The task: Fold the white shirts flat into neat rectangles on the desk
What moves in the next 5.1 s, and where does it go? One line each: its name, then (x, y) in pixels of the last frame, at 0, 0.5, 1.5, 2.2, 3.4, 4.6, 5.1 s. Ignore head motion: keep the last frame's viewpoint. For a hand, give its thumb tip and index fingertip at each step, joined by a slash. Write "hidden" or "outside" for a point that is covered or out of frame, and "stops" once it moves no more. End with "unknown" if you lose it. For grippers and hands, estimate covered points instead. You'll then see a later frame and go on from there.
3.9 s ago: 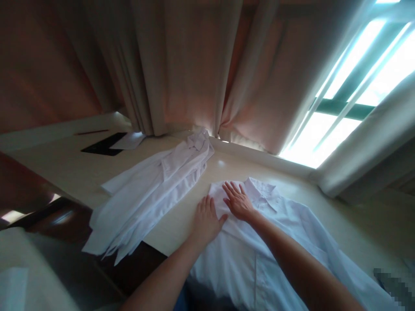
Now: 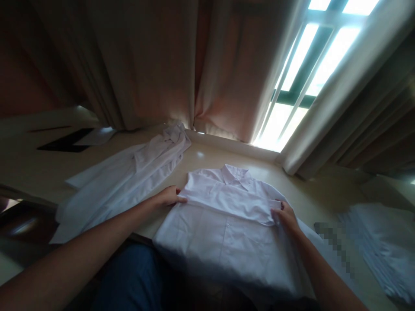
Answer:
right hand: (273, 209)/(275, 201) (277, 206)/(280, 200) (259, 216)/(262, 204) (330, 293)/(348, 292) (397, 257)/(397, 254) unknown

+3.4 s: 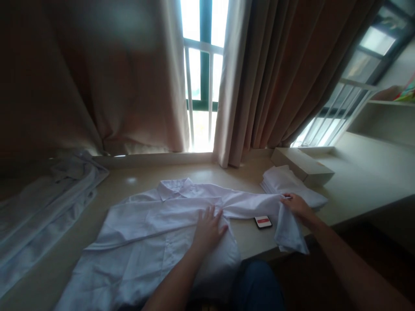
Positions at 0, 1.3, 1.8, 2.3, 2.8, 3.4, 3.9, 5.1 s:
white long-sleeved collared shirt: (167, 240) hidden hidden (161, 239) (147, 248) (160, 249) (162, 247) (169, 238)
left hand: (226, 226)/(223, 210) (226, 226)/(219, 208) (226, 225)/(218, 209) (225, 214)/(222, 202) (189, 173)/(201, 181) (118, 211)/(123, 221) (110, 231)/(108, 235) (224, 189)/(218, 189)

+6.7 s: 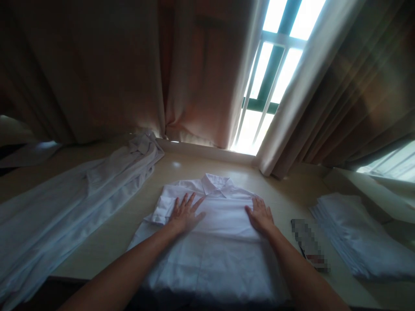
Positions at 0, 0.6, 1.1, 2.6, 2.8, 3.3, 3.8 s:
left hand: (205, 213)/(202, 198) (250, 198)/(247, 187) (225, 210)/(226, 197) (194, 211)/(193, 197) unknown
right hand: (247, 206)/(253, 198) (253, 204)/(261, 197) (253, 205)/(261, 197) (281, 250)/(280, 237) (312, 259)/(320, 253) (284, 249)/(290, 238) (251, 235)/(255, 225)

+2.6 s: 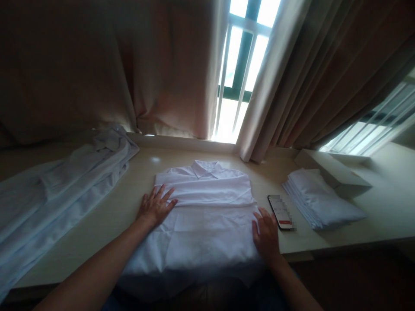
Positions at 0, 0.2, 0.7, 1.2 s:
right hand: (256, 219)/(255, 210) (280, 222)/(287, 216) (258, 218)/(263, 209) (231, 213)/(234, 204)

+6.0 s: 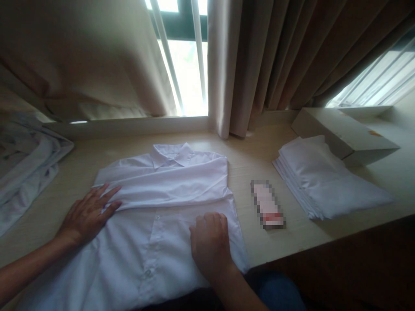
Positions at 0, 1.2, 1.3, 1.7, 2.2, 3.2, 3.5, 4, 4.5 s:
left hand: (117, 204)/(118, 188) (113, 213)/(109, 195) unknown
right hand: (194, 229)/(197, 225) (191, 216)/(203, 194) (174, 213)/(186, 190) (179, 195)/(188, 178) (195, 187)/(207, 174) (173, 186)/(183, 171) (199, 176)/(212, 163) (186, 181)/(196, 166) (188, 172)/(203, 159)

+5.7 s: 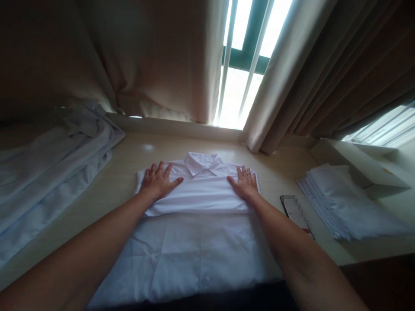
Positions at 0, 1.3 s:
left hand: (181, 179)/(171, 164) (185, 198)/(181, 183)
right hand: (230, 178)/(239, 168) (213, 208)/(217, 193)

